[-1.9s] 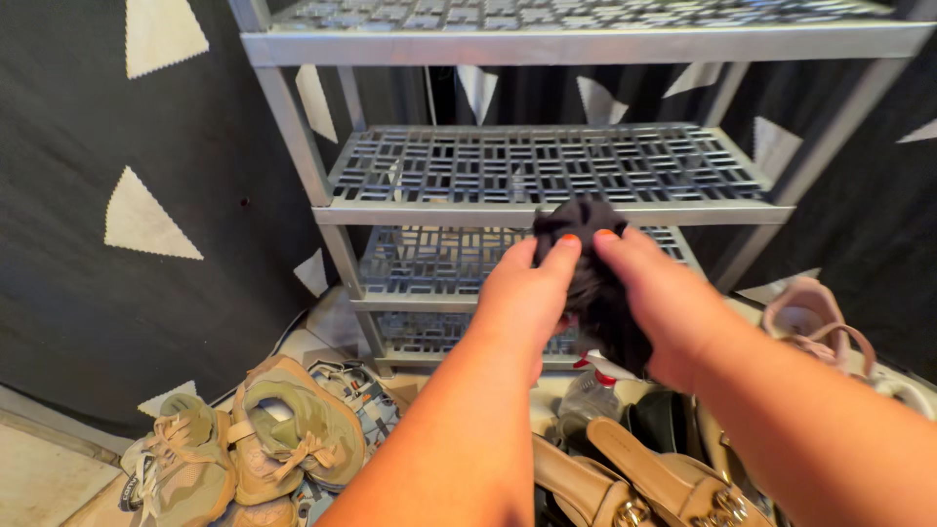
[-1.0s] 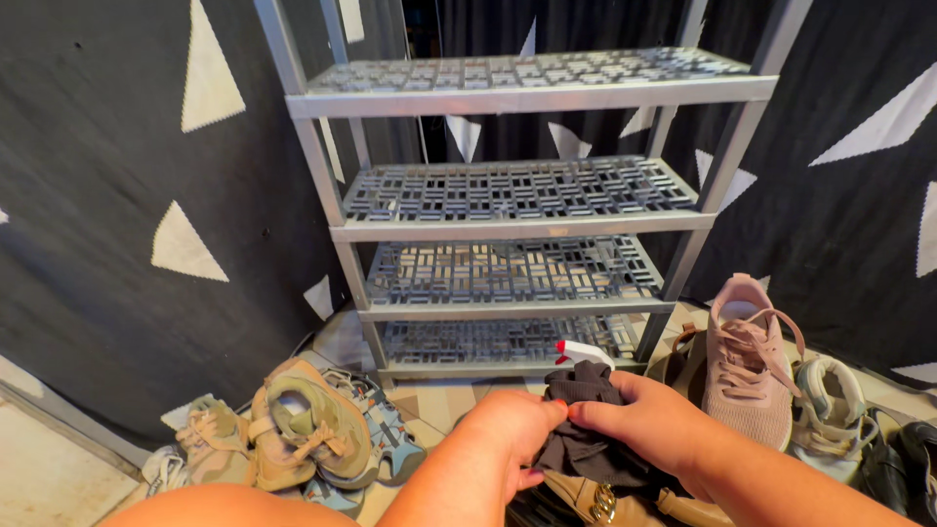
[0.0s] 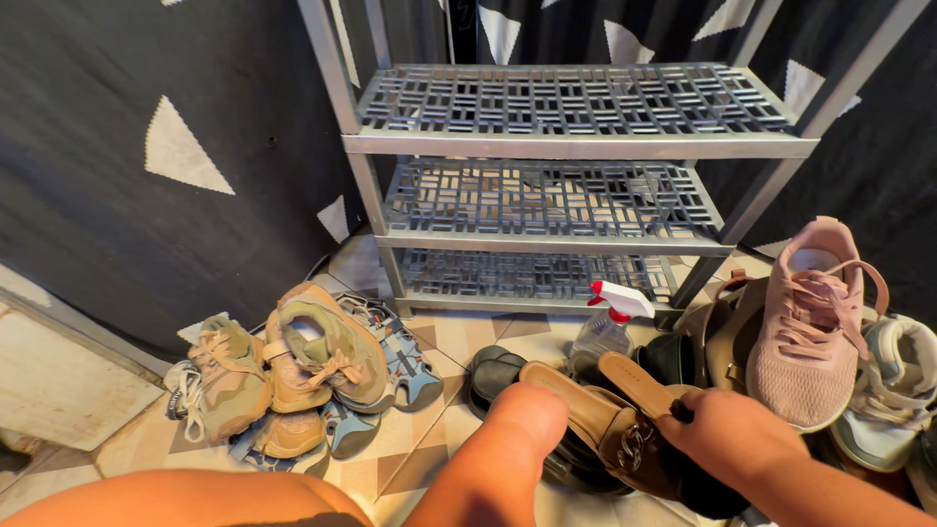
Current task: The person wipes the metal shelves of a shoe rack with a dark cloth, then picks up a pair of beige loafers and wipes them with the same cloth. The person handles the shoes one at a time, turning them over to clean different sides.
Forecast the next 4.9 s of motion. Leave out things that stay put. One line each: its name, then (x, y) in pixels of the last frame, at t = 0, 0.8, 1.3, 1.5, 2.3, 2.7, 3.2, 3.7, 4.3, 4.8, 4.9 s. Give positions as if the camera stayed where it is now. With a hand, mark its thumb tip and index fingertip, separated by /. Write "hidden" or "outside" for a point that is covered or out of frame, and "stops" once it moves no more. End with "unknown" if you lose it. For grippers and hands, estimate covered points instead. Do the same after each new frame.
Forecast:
dark cloth: (700, 476) (812, 463) (787, 402) (672, 425) (522, 265) (521, 260) (571, 265) (534, 264) (593, 246) (595, 224) (606, 226)
beige loafer with gold chain: (651, 392) (682, 427) (632, 367) (600, 324) (447, 224) (454, 204) (476, 189) (472, 195) (507, 175) (514, 195) (524, 205)
left hand: (556, 403)/(563, 407) (570, 436)/(569, 446) (594, 376)/(569, 396) (574, 319)/(550, 358) (406, 188)/(494, 190) (407, 164)/(483, 173) (429, 152)/(498, 159) (428, 167)/(492, 166) (499, 159)/(520, 166) (495, 173)/(484, 184) (516, 185)/(507, 186)
right hand: (663, 431)/(684, 420) (717, 484)/(713, 464) (666, 434)/(670, 402) (623, 382)/(634, 350) (555, 271)/(547, 235) (515, 248)/(530, 226) (572, 270)/(559, 234) (548, 268)/(547, 223) (590, 207)/(607, 182) (583, 182)/(574, 185) (589, 178)/(584, 189)

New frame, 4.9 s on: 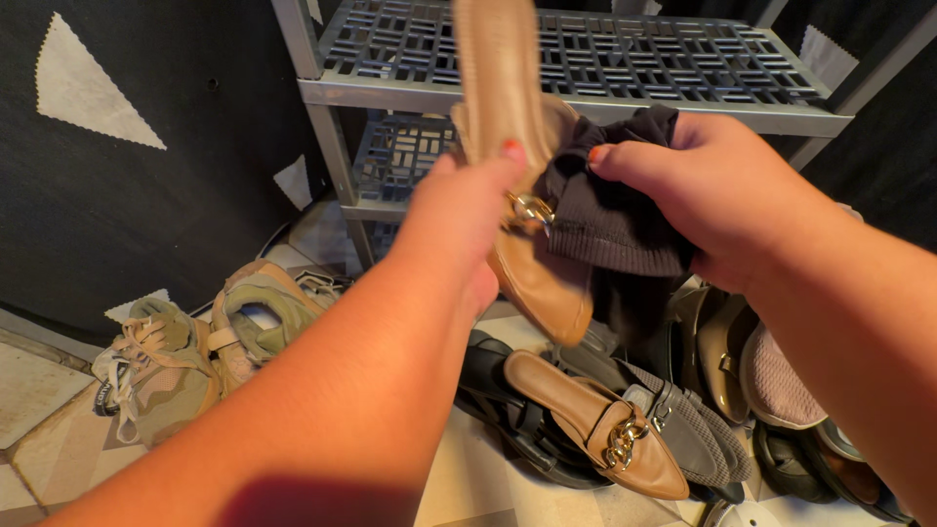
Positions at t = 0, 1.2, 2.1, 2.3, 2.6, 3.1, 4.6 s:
dark cloth: (618, 208) (619, 148) (676, 122) (707, 91) (672, 148) (625, 160) (576, 169)
beige loafer with gold chain: (520, 176) (588, 257) (606, 259) (620, 220) (556, 149) (512, 121) (498, 176)
left hand: (515, 151)/(501, 151) (584, 208)/(596, 196) (605, 209)/(614, 196) (619, 168)/(625, 162) (545, 95)/(537, 89) (496, 80)/(464, 76) (489, 78)/(525, 102)
right hand: (605, 149)/(595, 162) (607, 160)/(607, 100) (657, 113)/(675, 63) (702, 66)/(688, 62) (682, 65)/(643, 78) (603, 152)/(582, 133) (572, 201)/(562, 112)

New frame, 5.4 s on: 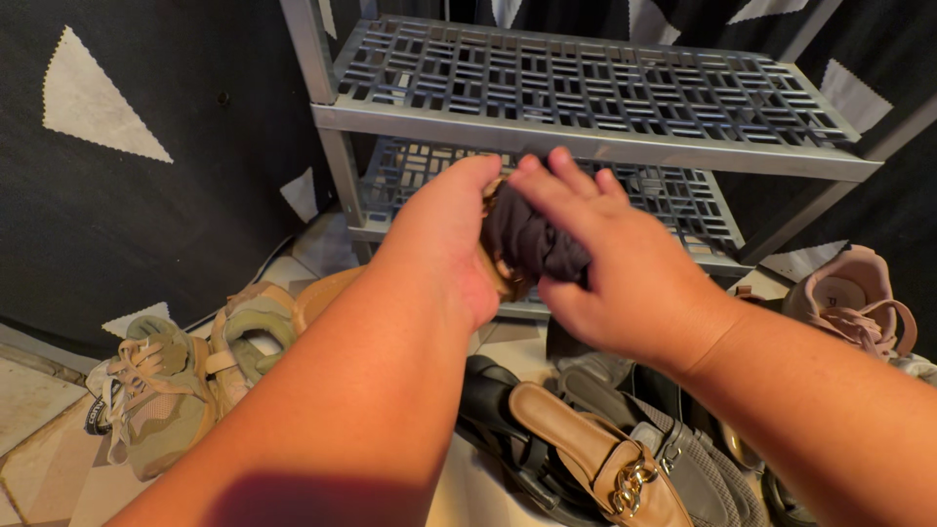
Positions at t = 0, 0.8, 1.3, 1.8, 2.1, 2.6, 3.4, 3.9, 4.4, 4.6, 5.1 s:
dark cloth: (533, 237) (524, 259) (538, 261) (602, 196) (631, 249) (655, 245) (636, 268) (698, 301) (783, 239) (796, 264) (814, 234)
beige loafer with gold chain: (495, 256) (485, 252) (490, 248) (536, 246) (558, 242) (580, 233) (583, 277) (625, 319) (687, 399) (681, 432) (629, 397)
left hand: (488, 157)/(522, 167) (480, 172)/(503, 181) (483, 174)/(502, 180) (532, 161)/(560, 177) (556, 171)/(580, 183) (586, 145)/(599, 177) (536, 152)/(600, 176) (616, 183)/(657, 205) (789, 380)/(735, 371) (832, 351)/(742, 319) (651, 301)/(624, 240)
right hand: (556, 283)/(518, 178) (554, 281)/(498, 186) (572, 287)/(519, 199) (572, 184)/(585, 161) (647, 142)/(647, 152) (668, 138)/(684, 147) (619, 198)/(597, 200) (685, 208)/(652, 211) (746, 229)/(731, 241) (740, 249)/(706, 265) (748, 215)/(785, 152)

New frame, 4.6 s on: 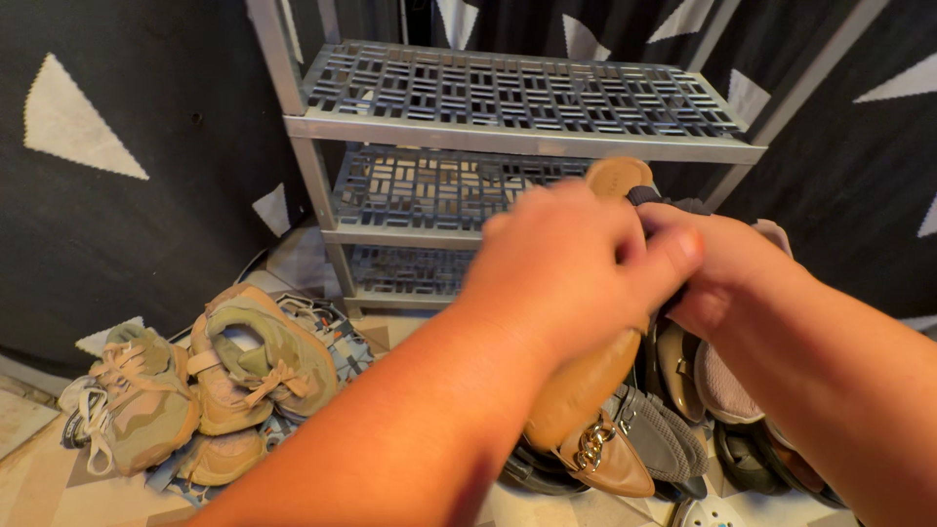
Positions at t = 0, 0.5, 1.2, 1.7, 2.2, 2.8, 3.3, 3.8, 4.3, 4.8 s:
dark cloth: (659, 202) (641, 159) (565, 217) (531, 281) (617, 176) (578, 175) (597, 187) (608, 208) (628, 206) (573, 239)
beige loafer with gold chain: (593, 351) (545, 322) (561, 331) (502, 274) (534, 284) (562, 307) (581, 317) (586, 321) (584, 291) (548, 273)
left hand: (660, 239)/(611, 236) (550, 236)/(532, 198) (505, 167)/(567, 187) (485, 139)/(507, 157) (508, 146)/(546, 162) (508, 134)/(574, 158) (532, 136)/(596, 159) (550, 136)/(614, 153) (553, 130)/(624, 151) (487, 103)/(547, 145)
right hand: (618, 195)/(598, 213) (594, 149)/(617, 104) (535, 223)/(523, 139) (523, 347)/(508, 329) (587, 152)/(576, 136) (533, 223)/(534, 125) (562, 233)/(557, 137) (579, 246)/(571, 148) (641, 154)/(647, 83) (543, 261)/(537, 268)

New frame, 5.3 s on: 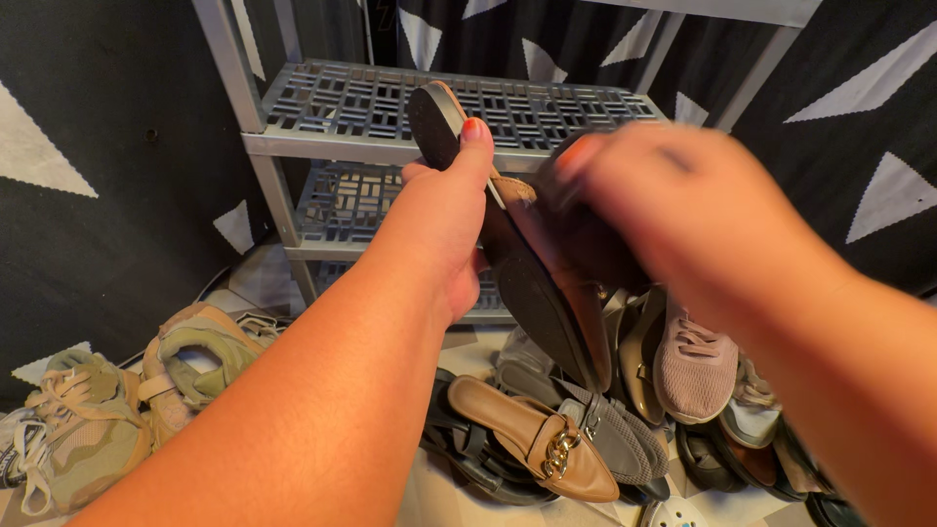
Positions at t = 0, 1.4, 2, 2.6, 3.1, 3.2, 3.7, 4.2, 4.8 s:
dark cloth: (578, 212) (715, 98) (618, 134) (615, 115) (616, 124) (590, 134) (582, 163) (540, 216) (541, 213)
beige loafer with gold chain: (527, 249) (604, 253) (534, 265) (575, 300) (570, 305) (563, 296) (548, 273) (521, 253) (524, 258)
left hand: (476, 125)/(472, 168) (600, 281)/(539, 251) (540, 151)/(593, 216) (559, 160)/(662, 254) (555, 152)/(659, 248) (548, 151)/(656, 244) (514, 139)/(606, 194) (490, 134)/(579, 186) (500, 139)/(561, 192)
right hand: (580, 169)/(560, 185) (671, 113)/(705, 92) (602, 165)/(595, 153) (614, 145)/(608, 105) (617, 161)/(606, 122) (619, 181)/(603, 144) (609, 201)/(596, 118) (541, 243)/(521, 173) (535, 241)/(515, 169)

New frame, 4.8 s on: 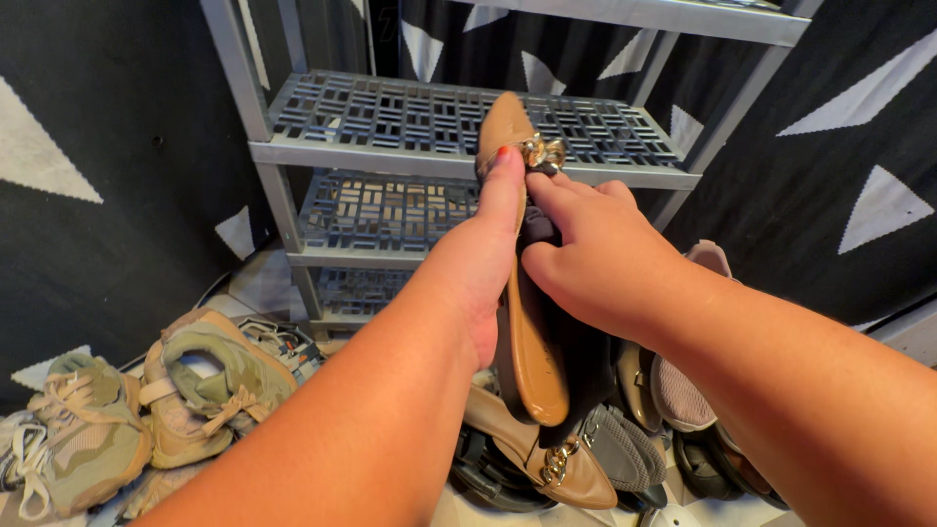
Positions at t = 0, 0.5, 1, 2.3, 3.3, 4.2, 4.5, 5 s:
dark cloth: (542, 227) (533, 224) (501, 268) (495, 269) (506, 278) (575, 158) (618, 129) (578, 175)
beige loafer with gold chain: (524, 271) (510, 253) (461, 187) (436, 187) (452, 197) (545, 289) (559, 275) (557, 239)
left hand: (502, 155)/(562, 206) (463, 130)/(556, 175) (380, 141)/(493, 164) (358, 147)/(456, 142) (438, 173)/(470, 182) (575, 237)/(569, 227) (574, 238)/(570, 220) (519, 252)/(515, 217)
right hand: (536, 255)/(517, 183) (530, 248)/(503, 183) (467, 285)/(463, 206) (511, 282)/(502, 228) (551, 295)/(516, 271) (619, 195)/(584, 142) (636, 176)/(608, 112) (629, 196)/(592, 151)

